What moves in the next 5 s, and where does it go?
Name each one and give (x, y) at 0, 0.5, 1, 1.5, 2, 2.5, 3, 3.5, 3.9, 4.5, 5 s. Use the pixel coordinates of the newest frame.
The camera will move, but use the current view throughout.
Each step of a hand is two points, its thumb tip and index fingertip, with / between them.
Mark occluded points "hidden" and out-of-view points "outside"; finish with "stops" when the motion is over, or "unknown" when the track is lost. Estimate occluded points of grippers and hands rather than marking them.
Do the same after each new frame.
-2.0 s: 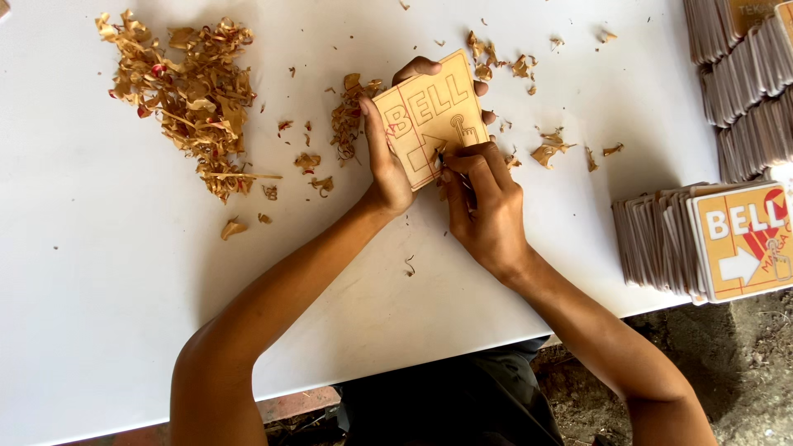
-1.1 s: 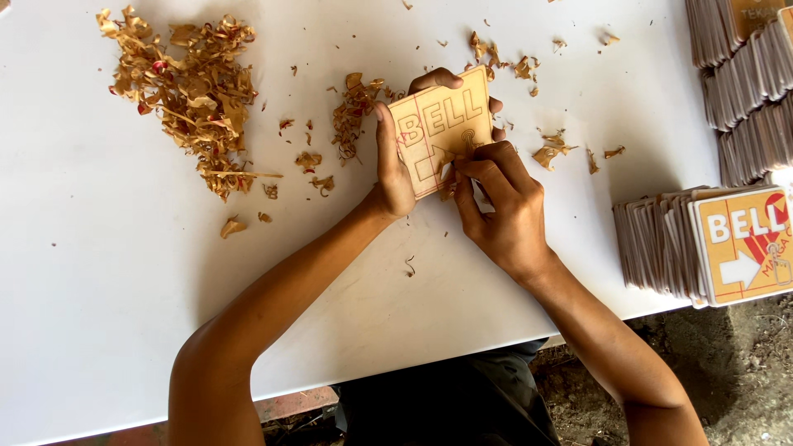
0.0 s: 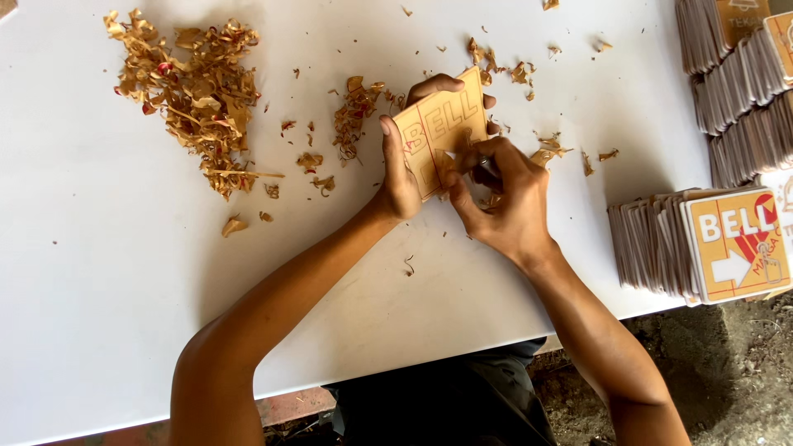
square BELL arrow sign with tan masking paper: (442, 133) (443, 136) (438, 133) (441, 137) (436, 131) (439, 127) (452, 136) (454, 136) (456, 140) (455, 139) (464, 143)
slim metal craft knife: (481, 173) (469, 169) (457, 174) (450, 179) (471, 176) (550, 135) hidden hidden hidden hidden (483, 179)
left hand: (381, 117)/(459, 91) (386, 128)/(463, 95) (371, 121)/(452, 87) (375, 122)/(459, 92) (364, 103)/(446, 76) (371, 97)/(450, 68) (393, 95)/(475, 80) (403, 105)/(478, 81) (420, 112)/(490, 92) (394, 110)/(475, 97) (415, 120)/(493, 109)
right hand: (450, 171)/(471, 164) (446, 163)/(451, 154) (439, 167)/(438, 159) (458, 176)/(439, 166) (474, 184)/(456, 184) (534, 168)/(523, 99) (449, 161)/(444, 155) (458, 161)/(450, 162) (455, 161)/(449, 167) (451, 164)/(444, 159) (465, 163)/(448, 155)

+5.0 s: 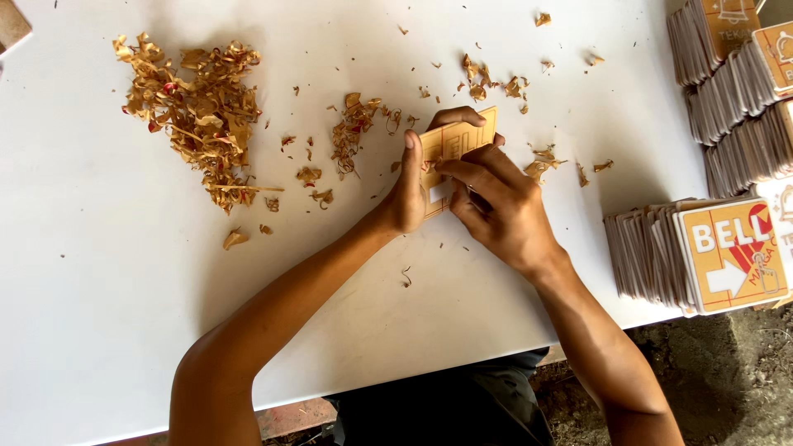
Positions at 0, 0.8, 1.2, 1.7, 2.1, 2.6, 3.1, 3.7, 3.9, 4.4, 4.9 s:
square BELL arrow sign with tan masking paper: (456, 159) (468, 175) (463, 168) (445, 155) (435, 145) (436, 145) (437, 146) (444, 154) (447, 157) (452, 164) (448, 156)
slim metal craft knife: (476, 193) (476, 162) (487, 175) (560, 146) (509, 173) (471, 181) (468, 182) (465, 183) (470, 181) (481, 156) (559, 147)
left hand: (407, 137)/(484, 125) (405, 139)/(485, 121) (421, 152)/(499, 134) (384, 124)/(460, 98) (360, 114)/(443, 81) (364, 117)/(451, 85) (368, 125)/(450, 93) (384, 142)/(461, 117) (386, 143)/(465, 122) (399, 146)/(476, 131) (378, 133)/(461, 94)
right hand: (458, 177)/(441, 170) (454, 154)/(450, 149) (459, 165)/(469, 152) (539, 126)/(551, 150) (464, 184)/(485, 160) (448, 170)/(441, 163) (451, 174)/(440, 166) (448, 164)/(443, 161) (440, 176)/(451, 159) (474, 158)/(470, 150) (538, 131)/(538, 129)

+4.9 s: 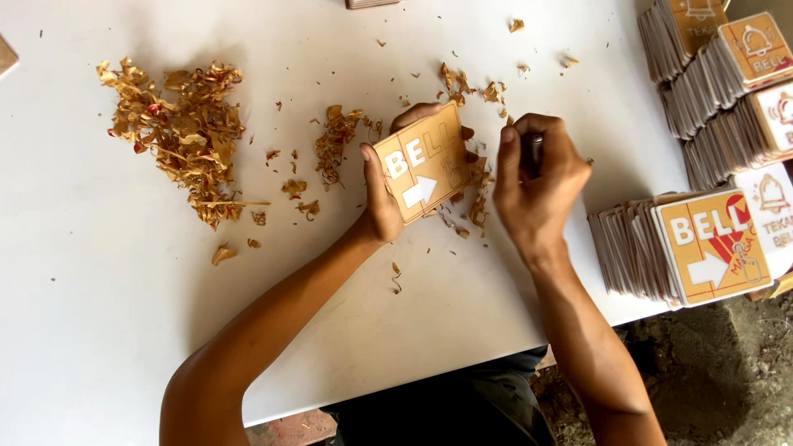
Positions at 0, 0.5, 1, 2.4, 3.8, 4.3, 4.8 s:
slim metal craft knife: (534, 147) (471, 170) hidden (512, 129) hidden (527, 124) (502, 170)
left hand: (353, 143)/(433, 102) (342, 138)/(422, 86) (343, 140)/(427, 87) (351, 132)/(418, 86) (343, 143)/(425, 89) (354, 148)/(421, 94) (361, 147)/(401, 118)
right hand: (512, 133)/(512, 131) (462, 162)/(448, 133) (451, 166)/(440, 159) (505, 144)/(500, 117) (461, 157)/(449, 146) (517, 133)/(514, 112) (480, 155)/(468, 133)

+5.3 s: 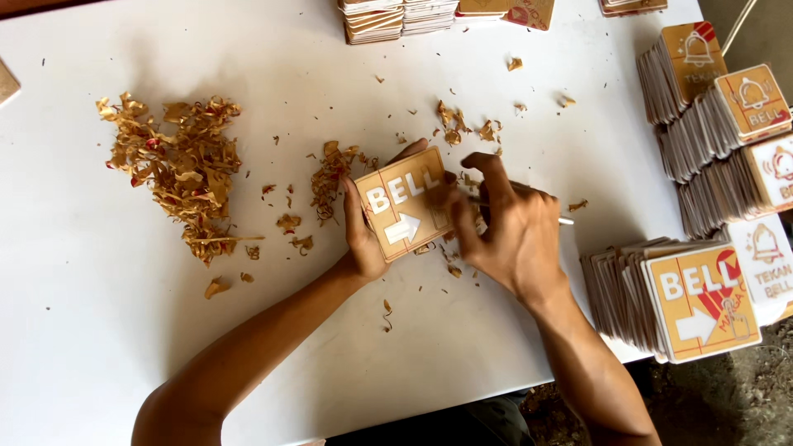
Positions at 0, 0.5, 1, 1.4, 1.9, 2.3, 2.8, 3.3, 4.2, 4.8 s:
square BELL arrow sign with tan masking paper: (405, 203) (405, 203) (405, 200) (410, 202) (409, 204) (401, 196) (376, 183) (372, 179) (368, 179) (375, 184)
slim metal craft knife: (502, 207) (484, 193) (465, 205) (459, 192) (486, 173) (508, 158) (471, 223) (459, 224) (450, 218) (462, 207)
left hand: (338, 182)/(423, 140) (346, 177)/(412, 138) (347, 179)/(423, 142) (355, 173)/(399, 139) (353, 185)/(394, 158) (331, 177)/(403, 136) (301, 175)/(363, 121) (304, 173)/(366, 121) (302, 169)/(343, 120) (308, 173)/(372, 124)
right hand: (460, 197)/(466, 165) (480, 186)/(467, 155) (451, 188)/(444, 183) (454, 188)/(443, 181) (448, 187)/(435, 163) (505, 169)/(502, 126) (449, 209)/(438, 203) (446, 209)/(429, 203) (435, 205)/(419, 190) (455, 201)/(431, 182)

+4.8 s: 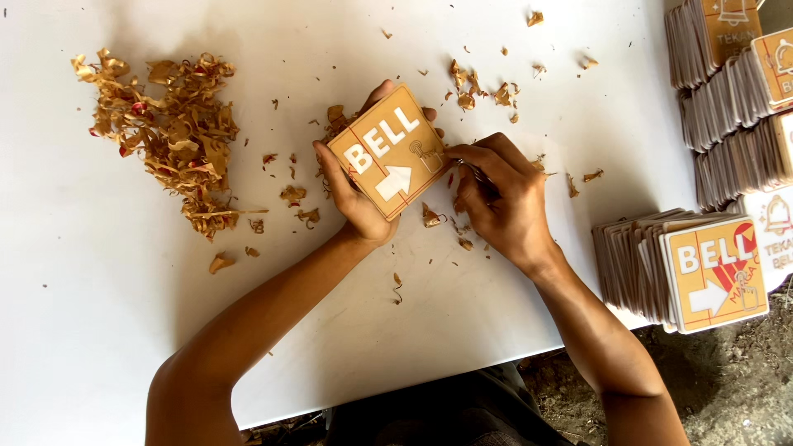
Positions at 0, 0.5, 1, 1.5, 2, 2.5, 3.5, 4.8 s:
square BELL arrow sign with tan masking paper: (388, 152) (395, 154) (393, 152) (394, 153) (403, 157) (411, 165) (411, 165) (405, 158)
slim metal craft knife: (481, 177) (505, 167) (520, 158) (609, 113) (497, 168) (478, 180) (474, 180) (520, 177)
left hand: (315, 141)/(384, 85) (324, 139)/(395, 89) (320, 138)/(391, 85) (321, 138)/(393, 85) (333, 135)/(405, 91) (343, 136)/(430, 94) (345, 134)/(430, 97) (337, 134)/(406, 90)
right hand: (473, 171)/(448, 151) (492, 151)/(474, 141) (506, 147)/(490, 136) (606, 106)/(600, 85) (477, 164)/(477, 152) (464, 176)/(451, 165) (462, 176)/(450, 167) (506, 159)/(481, 147)

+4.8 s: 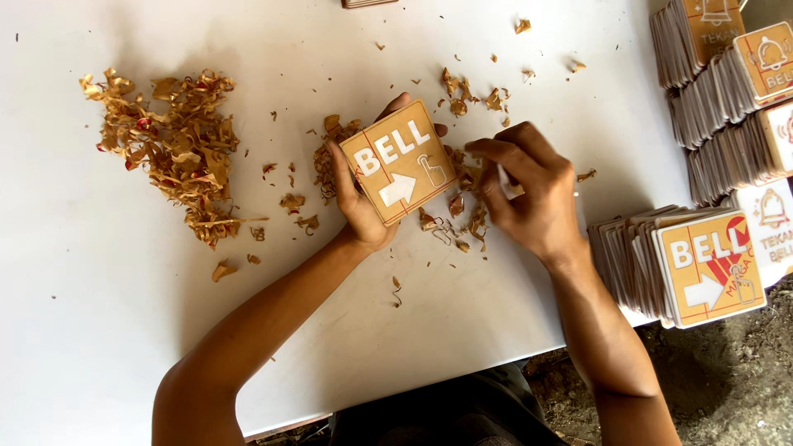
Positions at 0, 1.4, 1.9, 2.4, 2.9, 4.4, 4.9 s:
square BELL arrow sign with tan masking paper: (398, 162) (431, 192) (438, 199) (438, 199) (438, 201) (438, 203) (428, 206)
slim metal craft knife: (509, 177) (443, 209) (456, 216) (463, 219) (463, 214) (455, 216) (460, 207)
left hand: (331, 142)/(397, 97) (384, 133)/(458, 137) (395, 138)/(469, 143) (395, 141)/(461, 144) (395, 146)/(462, 147) (400, 147)/(461, 157) (409, 153)/(454, 154)
right hand: (495, 160)/(470, 150) (426, 211)/(413, 212) (430, 216)/(422, 221) (426, 217)/(420, 224) (429, 211)/(419, 218) (426, 214)/(416, 221) (435, 200)/(417, 201)

